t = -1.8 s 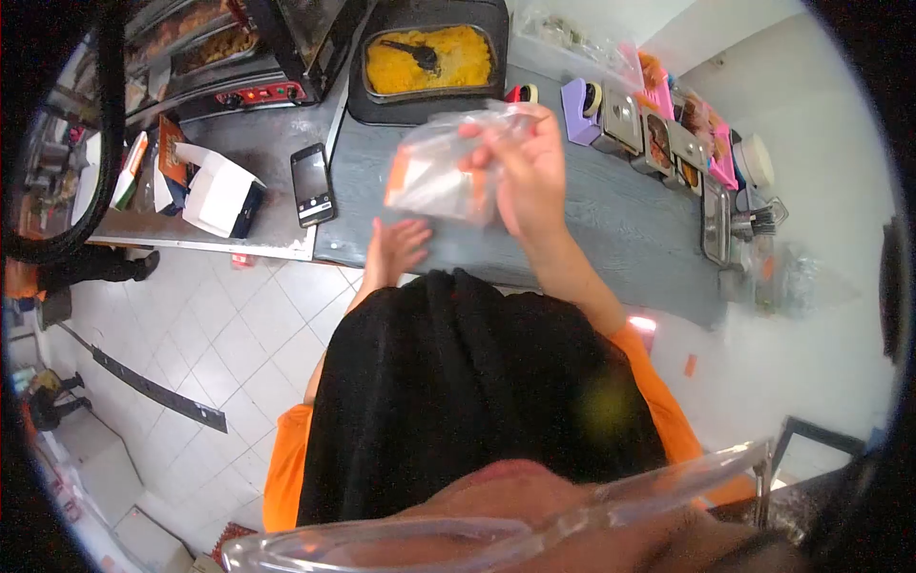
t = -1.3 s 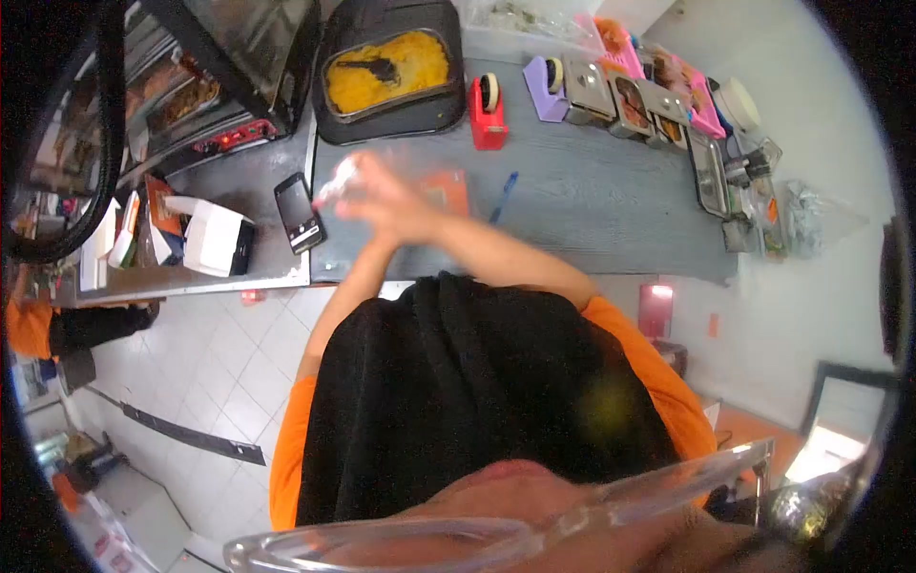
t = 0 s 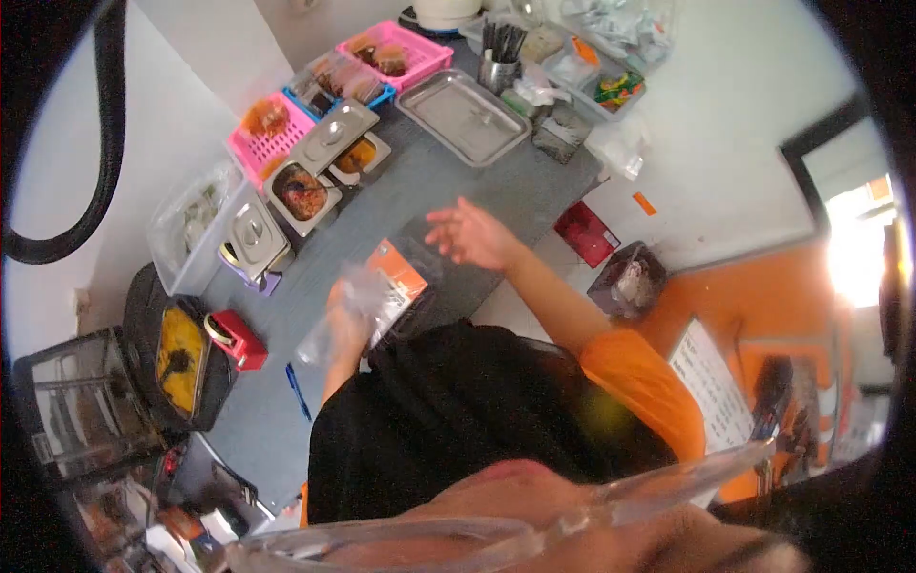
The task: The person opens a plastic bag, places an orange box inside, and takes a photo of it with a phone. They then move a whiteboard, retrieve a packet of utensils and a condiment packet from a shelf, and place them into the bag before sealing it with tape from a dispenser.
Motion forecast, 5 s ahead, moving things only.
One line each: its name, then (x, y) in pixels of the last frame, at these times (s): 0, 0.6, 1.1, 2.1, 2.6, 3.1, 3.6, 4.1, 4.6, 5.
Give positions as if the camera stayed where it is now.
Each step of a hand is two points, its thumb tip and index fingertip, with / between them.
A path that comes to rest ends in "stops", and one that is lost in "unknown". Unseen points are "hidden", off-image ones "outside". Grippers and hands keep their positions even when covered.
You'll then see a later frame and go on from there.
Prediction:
orange food box: (396, 286) (341, 271) (457, 227) (445, 218) stops
clear plastic carrier bag: (343, 312) (311, 336) (382, 277) (373, 224) (383, 209) (420, 200) stops
left hand: (366, 296)/(362, 285) (346, 259)/(340, 258) (450, 217)/(432, 216) (347, 190)/(335, 198) (382, 167)/(334, 174) (441, 190)/(380, 186) (395, 201)/(349, 199) (403, 164)/(368, 144) (382, 187)/(345, 174) (399, 166)/(353, 163)
right hand: (463, 199)/(430, 221) (450, 307)/(444, 298) (574, 104)/(573, 104) (580, 59)/(579, 54) (542, 52)/(533, 48) (432, 257)/(426, 255) (440, 200)/(434, 201) (519, 27)/(523, 8) (490, 65)/(498, 54) (535, 78)/(540, 60)

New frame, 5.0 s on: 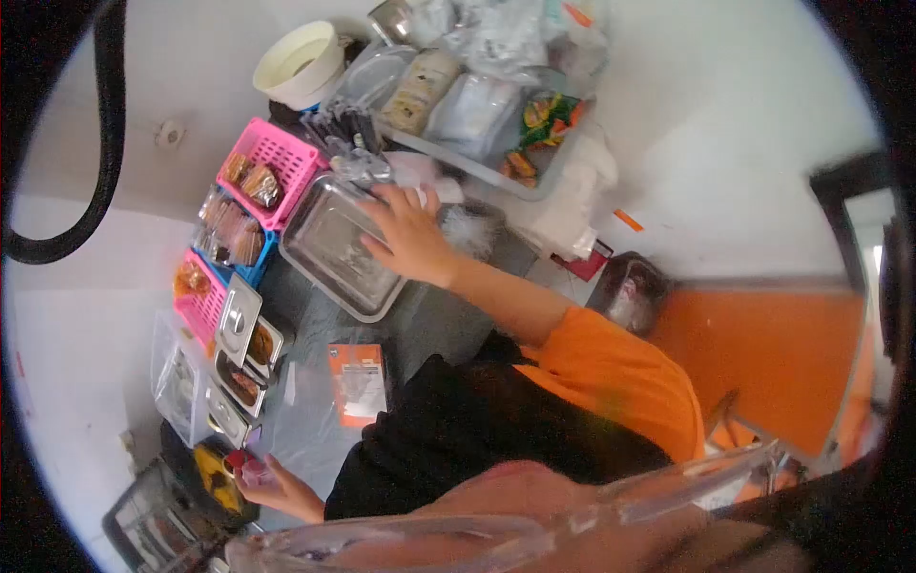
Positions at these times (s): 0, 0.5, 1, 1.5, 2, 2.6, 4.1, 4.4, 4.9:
clear bag with green contents: hidden hidden hidden hidden hidden (500, 224) (432, 271) (456, 285) hidden
left hand: (262, 454)/(234, 465) (316, 480)/(295, 471) (466, 459)/(467, 454) (468, 417)/(453, 395) (462, 328)/(455, 322) (480, 240)/(486, 231) (426, 305)/(401, 304) (470, 307)/(444, 301) (516, 288)/(514, 279)
right hand: (372, 233)/(368, 200) (551, 335)/(569, 317) (488, 432)/(499, 415) (500, 371)/(499, 360) (523, 337)/(526, 332) (526, 330)/(527, 327) (499, 315)/(496, 309) (552, 345)/(555, 341) (533, 228)/(537, 214)

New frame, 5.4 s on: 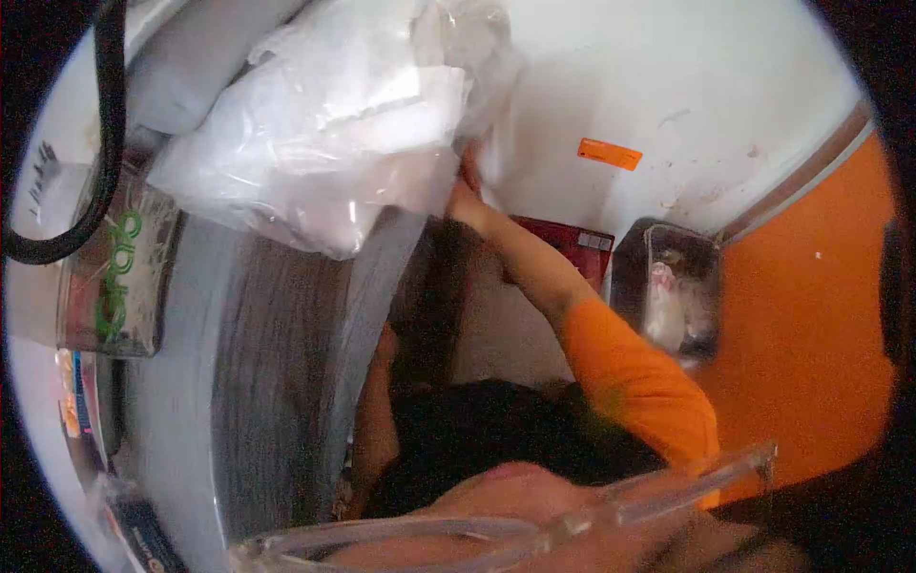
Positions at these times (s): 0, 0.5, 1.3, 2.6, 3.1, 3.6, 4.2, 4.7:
large clear bag of utensil packs: hidden (485, 239) (497, 270) (522, 270) (533, 294) (485, 423) (442, 471) (444, 459)
left hand: (391, 312)/(367, 294) (384, 326)/(367, 330) (485, 341)/(478, 327) (489, 312)/(474, 304) (482, 299)/(463, 290) (418, 395)/(417, 367) (355, 454)/(370, 433) (364, 470)/(383, 448)
right hand: (426, 200)/(422, 183) (501, 286)/(497, 277) (549, 297)/(562, 282) (544, 239)/(557, 229) (563, 273)/(554, 259) (609, 445)/(529, 397) (490, 467)/(488, 452) (469, 454)/(466, 396)

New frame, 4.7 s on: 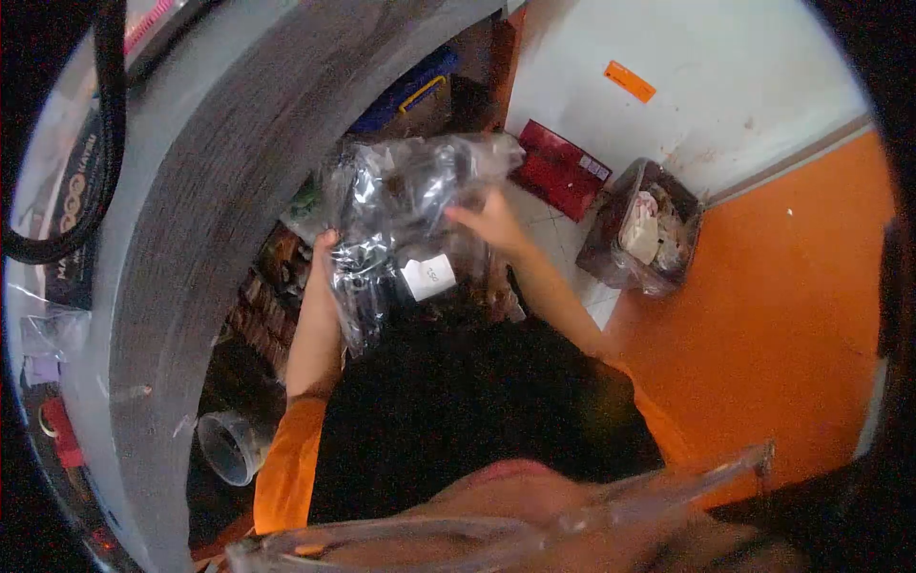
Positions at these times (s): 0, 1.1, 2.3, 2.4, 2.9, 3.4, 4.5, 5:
large clear bag of utensil packs: (415, 229) (392, 259) (409, 232) (405, 234) (392, 258) (408, 257) (421, 250) (417, 251)
packet of black utensils: hidden hidden hidden hidden hidden hidden (434, 193) (413, 189)
left hand: (333, 216)/(355, 217) (305, 214)/(283, 209) (300, 192)/(286, 188) (306, 189)/(285, 186) (288, 210)/(279, 195) (400, 259)/(367, 215) (387, 218)/(385, 217) (374, 229)/(367, 222)
right hand: (448, 213)/(463, 165) (403, 266)/(376, 168) (410, 176)/(369, 187) (411, 162)/(371, 176) (387, 201)/(366, 185) (430, 208)/(427, 174) (481, 216)/(444, 184) (433, 211)/(431, 186)

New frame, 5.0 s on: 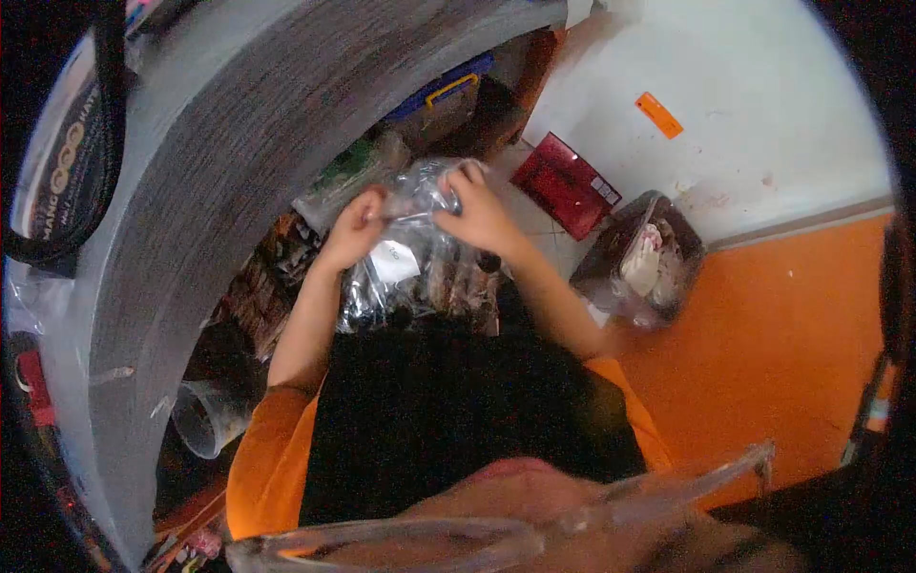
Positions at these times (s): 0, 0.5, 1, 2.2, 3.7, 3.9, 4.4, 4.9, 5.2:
packet of black utensils: (425, 191) (423, 196) (427, 193) (626, 237) (622, 31) outside hidden hidden hidden
left hand: (378, 224)/(372, 217) (376, 217)/(377, 193) (379, 219)/(377, 182) (362, 216)/(354, 210) (471, 326)/(476, 297) (349, 327)/(437, 239) unknown
right hand: (442, 217)/(444, 190) (435, 232)/(419, 192) (435, 217)/(423, 189) (657, 259)/(672, 221) outside unknown

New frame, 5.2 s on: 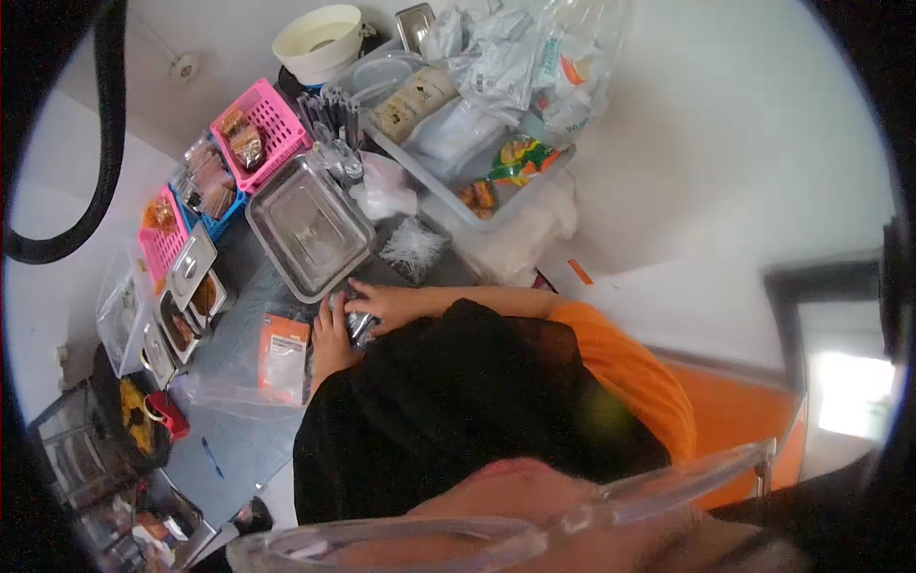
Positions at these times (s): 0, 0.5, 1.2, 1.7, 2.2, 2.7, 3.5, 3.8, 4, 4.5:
packet of black utensils: (353, 315) (362, 300) (362, 300) (362, 300) (362, 300) (362, 300) (362, 300) (348, 324) (359, 319) (377, 293)
green and orange condiment packet: (522, 159) (507, 161) (484, 194) (494, 184) (494, 184) (511, 181) (492, 185) stops
flat whitish plastic packet: (455, 140) (455, 140) (455, 140) (449, 139) (469, 138) (576, 163) (537, 160) stops
left hand: (362, 342)/(339, 294) (362, 337)/(337, 282) (360, 333)/(325, 284) (339, 295)/(328, 256) (439, 181)/(432, 156) (488, 188)/(499, 156) (308, 338)/(303, 329) (350, 374)/(328, 364) (350, 342)/(329, 321) (375, 335)/(332, 314)
right hand: (373, 337)/(345, 312) (519, 159)/(520, 131) (461, 165)/(474, 143) (470, 127)/(479, 128) (524, 137)/(531, 132) (602, 174)/(618, 181) (550, 213)/(582, 201) (413, 301)/(393, 288) (404, 323)/(382, 307) (416, 308)/(416, 292)

